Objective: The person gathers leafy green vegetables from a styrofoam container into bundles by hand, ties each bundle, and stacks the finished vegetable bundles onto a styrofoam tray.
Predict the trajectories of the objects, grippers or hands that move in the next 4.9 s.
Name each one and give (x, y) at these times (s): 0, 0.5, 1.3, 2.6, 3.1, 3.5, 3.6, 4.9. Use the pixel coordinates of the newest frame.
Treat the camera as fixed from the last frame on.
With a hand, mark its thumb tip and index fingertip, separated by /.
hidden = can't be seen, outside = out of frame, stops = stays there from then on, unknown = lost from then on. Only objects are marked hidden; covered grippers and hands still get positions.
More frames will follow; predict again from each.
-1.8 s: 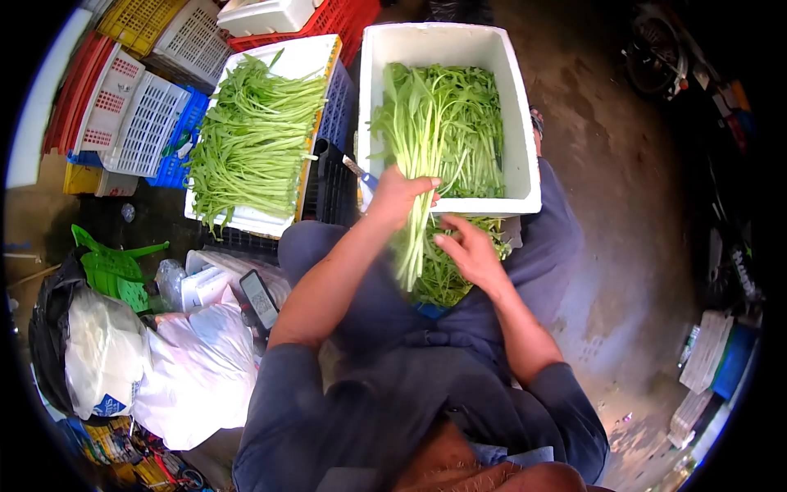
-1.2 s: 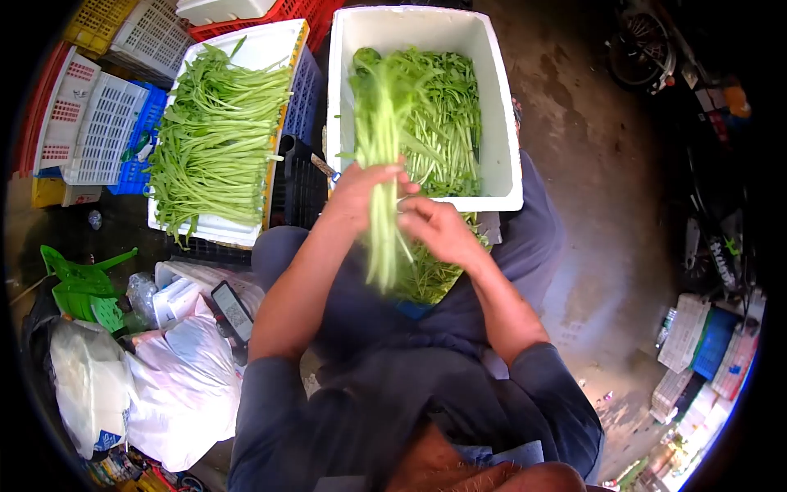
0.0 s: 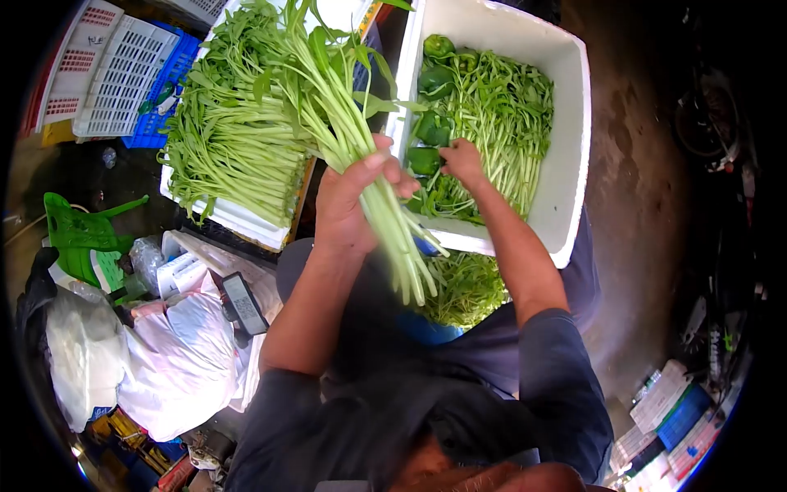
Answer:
bunch of leafy green stalks: (350, 145) (356, 145) (369, 142) (444, 192) (445, 210) (426, 204) (424, 209) (443, 220)
left hand: (369, 156)/(385, 138) (369, 158)/(387, 138) (388, 164)/(398, 147) (473, 220)/(466, 200) (465, 239)/(468, 213) (449, 213)/(450, 199) (448, 210)/(448, 198) (465, 239)/(465, 222)
right hand: (442, 149)/(447, 150) (438, 146)/(452, 151) (524, 173)/(531, 174) (511, 251)/(522, 232) (471, 285)/(453, 283) (446, 327)/(435, 332) (441, 334)/(432, 340) (532, 226)/(527, 225)

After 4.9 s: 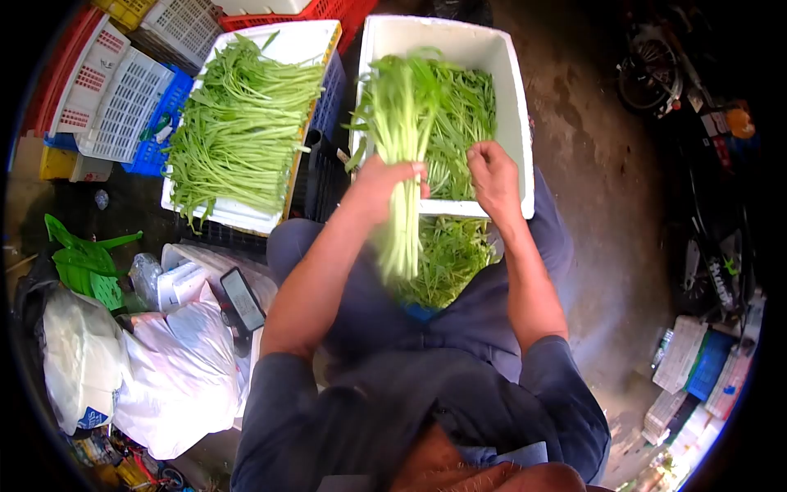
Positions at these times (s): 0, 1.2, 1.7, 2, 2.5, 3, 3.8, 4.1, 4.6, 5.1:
bunch of leafy green stalks: (401, 157) (405, 158) (401, 168) (407, 162) (411, 163) (423, 171) (393, 156) (393, 156) (389, 151) (410, 161)
left hand: (420, 166)/(419, 160) (430, 166)/(426, 157) (422, 173)/(419, 165) (424, 173)/(420, 156) (429, 176)/(426, 158) (439, 182)/(438, 162) (410, 158)/(407, 147) (417, 161)/(409, 151) (406, 150)/(402, 141) (411, 163)/(425, 164)
right hand: (472, 152)/(470, 155) (451, 234)/(458, 216) (431, 252)/(435, 233) (443, 241)/(443, 232) (433, 237)/(439, 228) (455, 172)/(450, 178) (464, 251)/(471, 244) (428, 219)/(435, 217) (457, 257)/(460, 252) (471, 186)/(475, 160)

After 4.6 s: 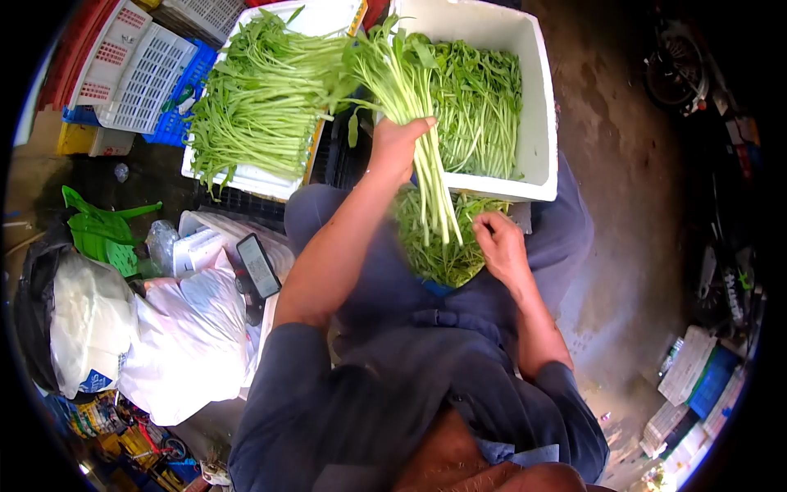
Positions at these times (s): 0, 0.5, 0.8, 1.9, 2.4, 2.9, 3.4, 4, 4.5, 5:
bunch of leafy green stalks: (412, 118) (432, 126) (435, 126) (440, 137) (443, 128) (403, 96) (398, 92) (432, 119) (429, 123) (431, 125)
left hand: (428, 118)/(425, 109) (433, 128)/(447, 131) (439, 135)/(448, 132) (459, 145)/(456, 132) (459, 138)/(465, 139) (423, 105)/(429, 99) (418, 101)/(423, 97) (459, 138)/(461, 139) (454, 136)/(458, 134) (451, 136)/(456, 134)
right hand: (477, 230)/(479, 225) (493, 154)/(497, 128) (476, 146)/(476, 136) (433, 202)/(457, 167) (442, 194)/(443, 170) (506, 140)/(511, 142) (509, 125)/(511, 131) (492, 167)/(496, 162) (466, 179)/(469, 170) (466, 180)/(472, 170)

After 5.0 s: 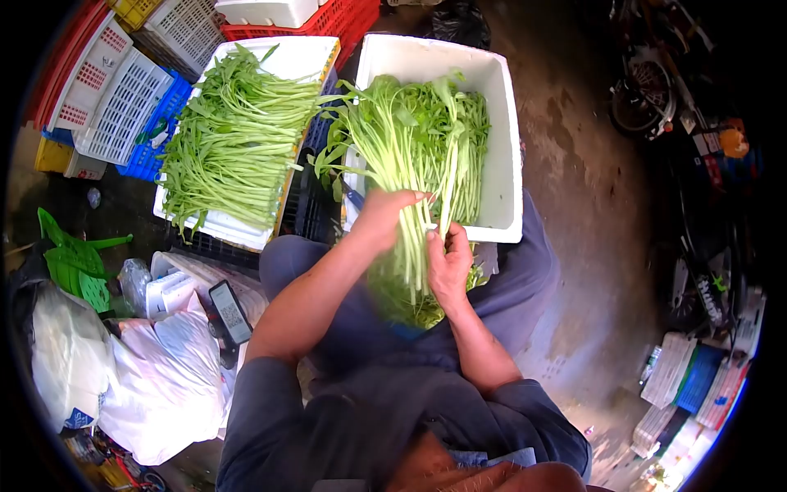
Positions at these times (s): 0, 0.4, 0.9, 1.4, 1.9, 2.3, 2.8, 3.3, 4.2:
right hand: (433, 235)/(439, 224) (443, 233)/(452, 225) (430, 237)/(434, 222) (428, 247)/(432, 228) (428, 223)/(428, 231) (440, 272)/(441, 273) (442, 187)/(446, 190) (438, 181)/(440, 183) (458, 222)/(452, 209)

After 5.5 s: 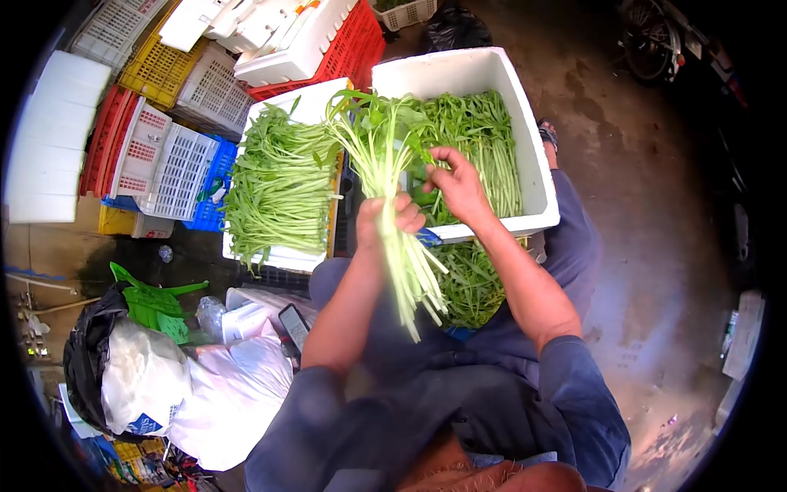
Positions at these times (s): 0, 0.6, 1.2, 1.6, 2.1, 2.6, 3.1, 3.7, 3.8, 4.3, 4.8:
bunch of leafy green stalks: (384, 197) (443, 209) (464, 226) (470, 225) (477, 229) (480, 230) (464, 219) (433, 257) (437, 251) (436, 262) (304, 268)
blue-handled knife: (422, 235) (422, 235) (422, 235) (422, 235) (422, 235) (422, 235) (422, 235) (422, 235) (422, 235) (399, 226) (383, 221)
left hand: (375, 200)/(395, 187) (454, 229)/(461, 204) (475, 262)/(477, 240) (482, 257)/(483, 241) (481, 264)/(484, 242) (485, 262)/(487, 246) (470, 245)/(470, 237) (423, 280)/(422, 258) (428, 273)/(422, 237) (416, 232)/(412, 221) (271, 237)/(279, 215)
right hand: (429, 169)/(428, 155) (468, 207)/(464, 198) (520, 192)/(520, 193) (534, 210)/(539, 194) (539, 207)/(539, 202) (549, 206)/(543, 200) (507, 285)/(509, 243) (449, 265)/(441, 243) (451, 264)/(448, 241) (445, 277)/(449, 255) (404, 235)/(409, 210)

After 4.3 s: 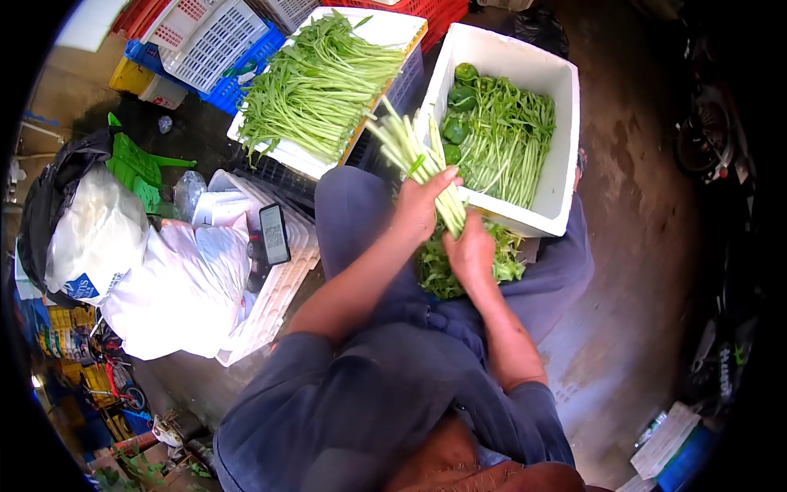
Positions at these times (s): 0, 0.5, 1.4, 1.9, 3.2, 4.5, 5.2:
bunch of leafy green stalks: (451, 212) (342, 159) (369, 276) (357, 285) (312, 109) stops
blue-handled knife: (418, 153) (418, 155) (442, 247) (467, 292) (469, 233) (456, 231) (426, 102)
left hand: (449, 173)/(446, 163) (317, 108)/(331, 93) (422, 256)/(418, 249) (420, 265)/(419, 251) (319, 123)/(329, 113) (289, 127)/(269, 136) (303, 105)/(284, 124)
right hand: (452, 230)/(464, 212) (425, 177)/(438, 157) (448, 264)/(452, 250) (473, 311)/(479, 306) (468, 253)/(469, 256) (453, 250)/(457, 249) (401, 113)/(406, 111)

